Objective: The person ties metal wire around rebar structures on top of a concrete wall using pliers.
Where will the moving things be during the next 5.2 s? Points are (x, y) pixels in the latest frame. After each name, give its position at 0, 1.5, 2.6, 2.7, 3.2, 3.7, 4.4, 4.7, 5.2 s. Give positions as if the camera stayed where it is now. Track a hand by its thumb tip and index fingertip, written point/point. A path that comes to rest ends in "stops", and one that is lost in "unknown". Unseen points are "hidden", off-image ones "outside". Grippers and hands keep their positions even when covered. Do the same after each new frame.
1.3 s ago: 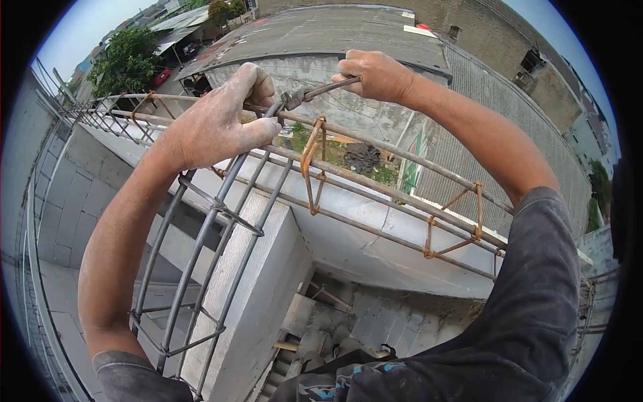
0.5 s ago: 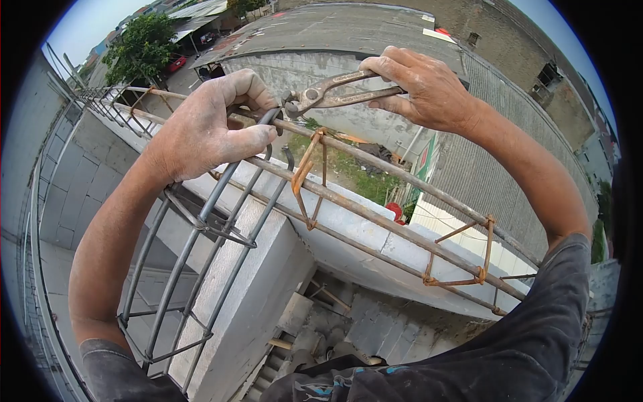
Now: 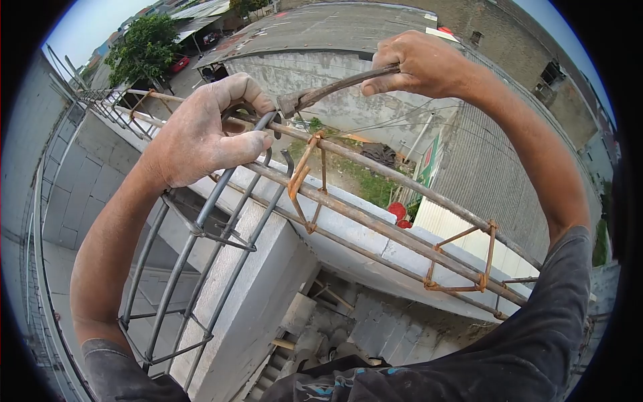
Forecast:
metal pliers with dark grips: (334, 86) (335, 95) (342, 104) (341, 107) (340, 78) (342, 94) (345, 96) (345, 85) (344, 91)
thin metal tie wire: (279, 110) (465, 143) (506, 75) (508, 73) (503, 33) (477, 103) (380, 106) (365, 105) (377, 121)
right hand: (365, 103)/(383, 76) (376, 123)/(393, 83) (391, 133)/(420, 133) (398, 141)/(421, 140) (392, 71)/(383, 29) (394, 118)/(418, 105) (408, 141)/(422, 107) (386, 84)/(393, 57) (387, 114)/(405, 92)

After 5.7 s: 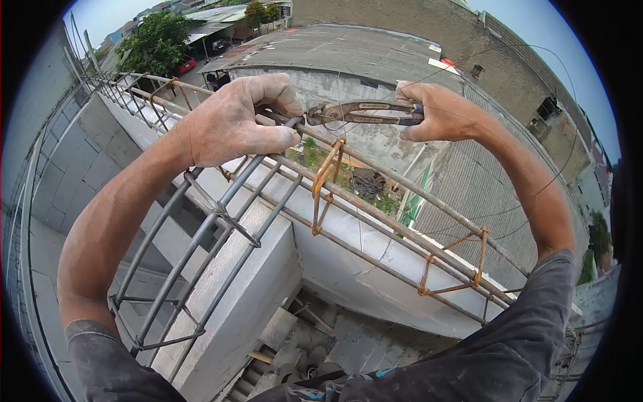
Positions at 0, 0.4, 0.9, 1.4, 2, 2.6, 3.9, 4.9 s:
metal pliers with dark grips: (362, 112) (362, 93) (362, 110) (369, 102) (374, 108) (374, 112) (375, 92) (338, 89)
thin metal tie wire: (522, 47) (510, 4) (364, 117) (338, 90) (337, 61) (342, 74) (336, 57) (336, 54)
right hand: (404, 135)/(404, 109) (405, 93)/(394, 53) (402, 132)/(426, 137) (403, 114)/(426, 106) (413, 126)/(435, 118) (404, 137)/(424, 132) (424, 77)/(433, 71) (353, 72)/(350, 63)

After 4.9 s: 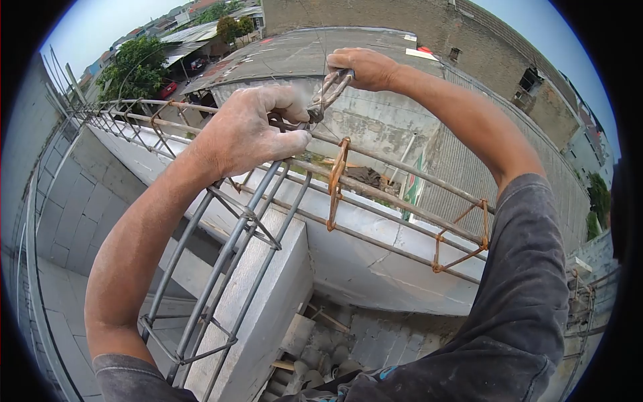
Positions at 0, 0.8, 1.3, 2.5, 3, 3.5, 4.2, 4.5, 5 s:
metal pliers with dark grips: (330, 92) (324, 139) (341, 120) (334, 116) (339, 101) (343, 86) (345, 85) (338, 73) (330, 23)
thin metal tie wire: (323, 60) (365, 129) hidden (289, 80) (246, 102) (257, 99) (343, 95) (365, 107) (374, 92)
left hand: (300, 137)/(295, 126) (297, 139)/(293, 126) (299, 143)/(292, 131) (312, 144)/(289, 123) (328, 113)/(311, 80) (345, 101)/(328, 99) (338, 113)/(325, 112) (335, 110)/(323, 110) (322, 88)/(305, 103)
right hand: (342, 75)/(338, 67) (320, 158)/(332, 155) (337, 130)/(337, 120) (355, 115)/(349, 93) (359, 99)/(352, 85) (363, 83)/(355, 70) (364, 67)/(362, 66) (365, 70)/(366, 67) (347, 22)/(341, 31)

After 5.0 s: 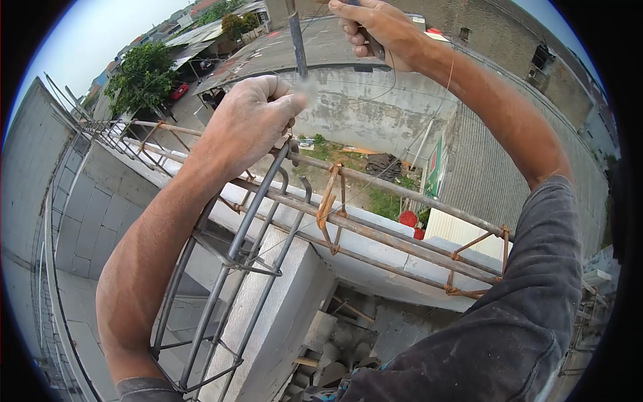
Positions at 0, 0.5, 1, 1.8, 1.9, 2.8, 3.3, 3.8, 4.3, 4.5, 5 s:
metal pliers with dark grips: (311, 15) (323, 17) outside hidden hidden (388, 95) (356, 83) (356, 85) (367, 114) (362, 106) (362, 93)
thin metal tie wire: (372, 95) (352, 83) (316, 91) (313, 59) (314, 72) (285, 109) (283, 115) (287, 107) (292, 106) (297, 101) (302, 111)
left hand: (306, 98)/(290, 117) (295, 87)/(285, 105) (288, 91)/(280, 109) (296, 94)/(294, 113) (295, 93)/(293, 113) (274, 82)/(273, 102) (282, 87)/(275, 104) (275, 80)/(276, 101) (274, 78)/(276, 97) (276, 83)/(279, 103) (291, 94)/(285, 119)
right hand: (330, 10)/(327, 22) outside outside unknown

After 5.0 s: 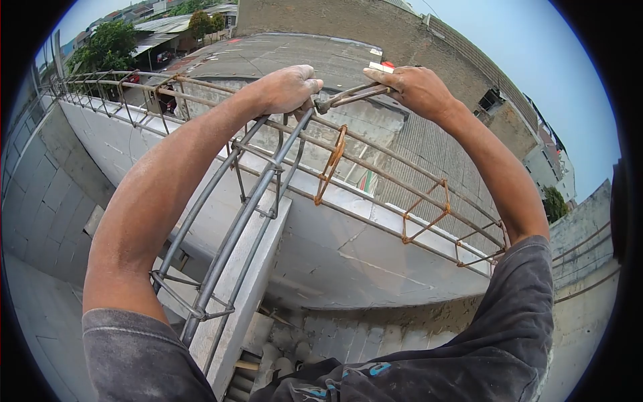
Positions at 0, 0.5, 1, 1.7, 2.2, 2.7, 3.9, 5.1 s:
metal pliers with dark grips: (354, 94) (353, 89) (350, 93) (365, 93) (361, 93) (364, 97) (582, 241) (509, 267)
thin metal tie wire: (315, 94) (266, 64) (260, 65) (270, 58) (263, 58) hidden hidden outside
left hand: (321, 79)/(308, 95) (319, 78)/(310, 91) (321, 78)/(309, 93) (320, 79)/(308, 93) (316, 78)/(308, 91) (316, 78)/(308, 91) (310, 82)/(302, 87) outside
right hand: (391, 86)/(369, 70) (382, 71)/(368, 51) (371, 83)/(375, 68) (419, 116)/(429, 96) (390, 105)/(408, 83) (385, 99)/(431, 108) (587, 250)/(586, 224) (504, 285)/(510, 278)

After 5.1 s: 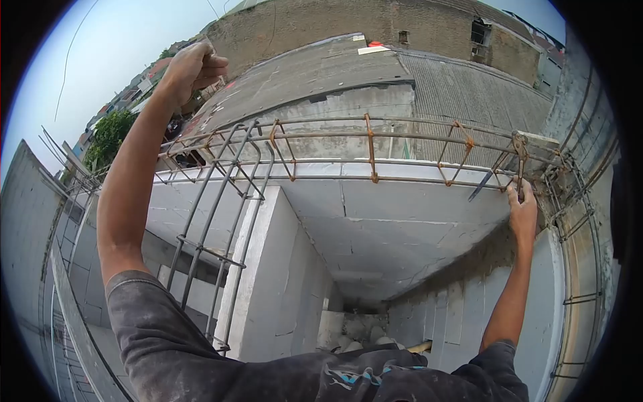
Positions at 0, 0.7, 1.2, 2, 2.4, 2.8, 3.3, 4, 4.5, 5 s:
thin metal tie wire: (216, 20) (511, 27) (531, 154) (376, 292) (386, 263) (394, 287) (354, 258) (259, 109) (237, 123) (237, 120)
left hand: (209, 47)/(217, 55) (441, 72)/(425, 86) (282, 146)/(288, 147) (323, 286)/(288, 288) (292, 221)/(266, 233) (341, 302)/(309, 302) (346, 262)/(324, 259) (231, 112)/(226, 111) (234, 124)/(230, 131) (237, 127)/(233, 131)
right hand: (512, 188)/(519, 179) (392, 54)/outside (554, 236)/(550, 204) (429, 320)/(426, 312) (487, 312)/(472, 320) (455, 274)/(451, 277) (365, 264)/(352, 261) (301, 101)/(294, 98) (249, 125)/(252, 123) (240, 127)/(243, 123)

